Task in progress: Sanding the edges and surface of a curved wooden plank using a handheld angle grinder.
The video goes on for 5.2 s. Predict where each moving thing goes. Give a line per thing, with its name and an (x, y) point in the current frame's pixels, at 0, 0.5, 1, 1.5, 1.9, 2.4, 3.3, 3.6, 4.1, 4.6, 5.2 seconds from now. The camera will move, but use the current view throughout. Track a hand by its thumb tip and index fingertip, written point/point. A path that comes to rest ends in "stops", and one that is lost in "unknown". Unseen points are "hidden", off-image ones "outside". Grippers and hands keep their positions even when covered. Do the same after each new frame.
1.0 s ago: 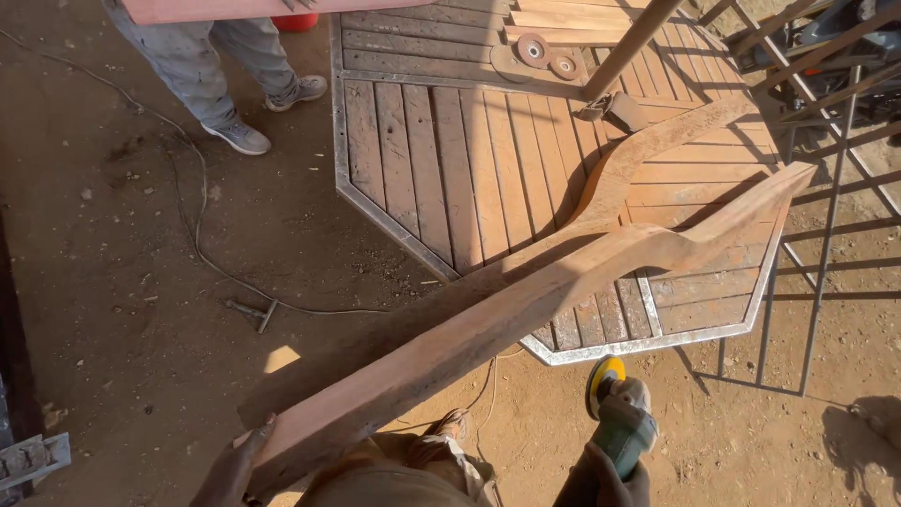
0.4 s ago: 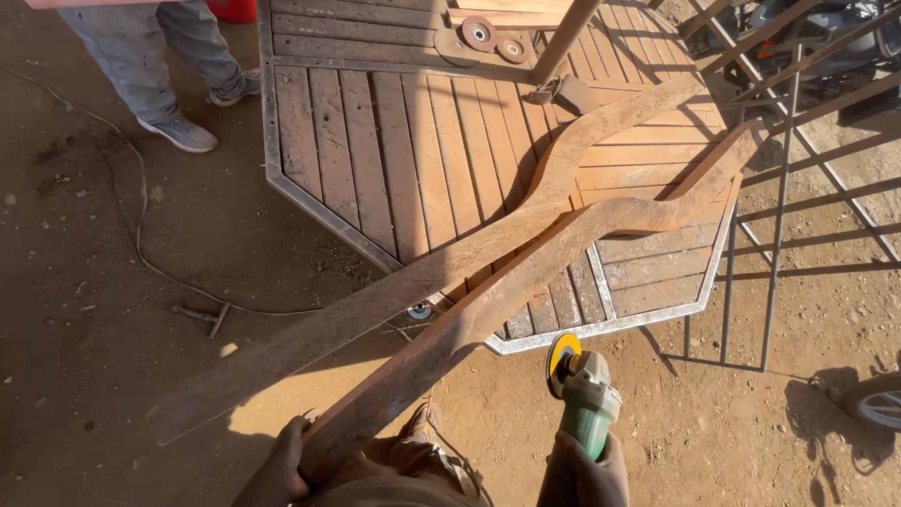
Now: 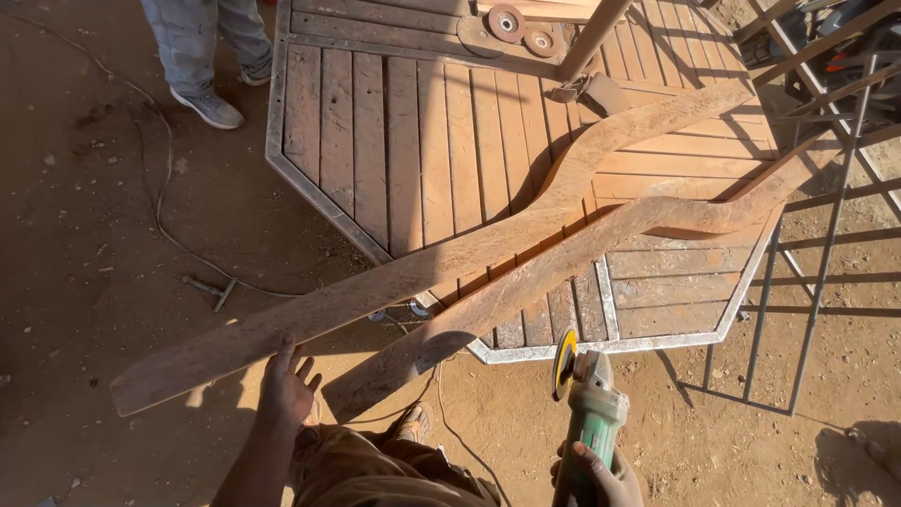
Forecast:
green angle grinder with yellow disc: (593, 415) (579, 397) (517, 353) (466, 309) (393, 315) (378, 314) (379, 337) (383, 338) (432, 324) (387, 345) (376, 359)
curved wooden plank with square end: (570, 258) (570, 258) (552, 227) (519, 229) (510, 225) (495, 227) (509, 220) (513, 219) (515, 221) (525, 213) (525, 215)
curved wooden plank with tapered end: (472, 251) (462, 210) stops
left hand: (288, 338)/(292, 334) (303, 285)/(296, 287) (322, 298)/(339, 320) (256, 312)/(312, 307) (261, 310)/(320, 306) (248, 307)/(318, 306) (257, 306)/(324, 311) (263, 308)/(321, 312) (259, 306)/(322, 312) stops
right hand: (578, 445)/(574, 448) (570, 405)/(555, 406) (512, 386)/(500, 371) (450, 330)/(462, 329) (377, 343)/(404, 331) (356, 343)/(388, 336) (364, 373)/(392, 361) (368, 371)/(399, 357) (414, 353)/(443, 342) (383, 374)/(409, 362) (380, 394)/(401, 373)

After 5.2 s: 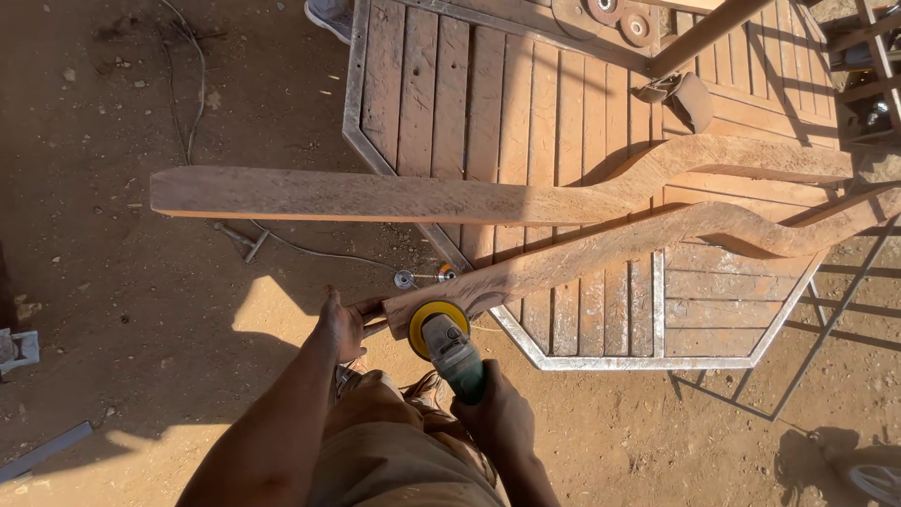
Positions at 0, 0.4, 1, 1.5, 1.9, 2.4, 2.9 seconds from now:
green angle grinder with yellow disc: (459, 366) (498, 348) (596, 310) (585, 307) (608, 321) (545, 336) (666, 287)
curved wooden plank with square end: (626, 242) (631, 243) (638, 243) (652, 239) stops
left hand: (329, 286)/(391, 303) (336, 289)/(391, 301) (384, 283)/(382, 298) (371, 282)/(368, 292) (375, 279)/(387, 304) (379, 276)/(384, 296) (379, 276)/(377, 294)
right hand: (462, 403)/(483, 383) (484, 380)/(513, 370) (579, 333)/(603, 321) (578, 341)/(602, 317) (601, 356)/(626, 330) (556, 370)/(566, 348) (647, 307)/(672, 302)

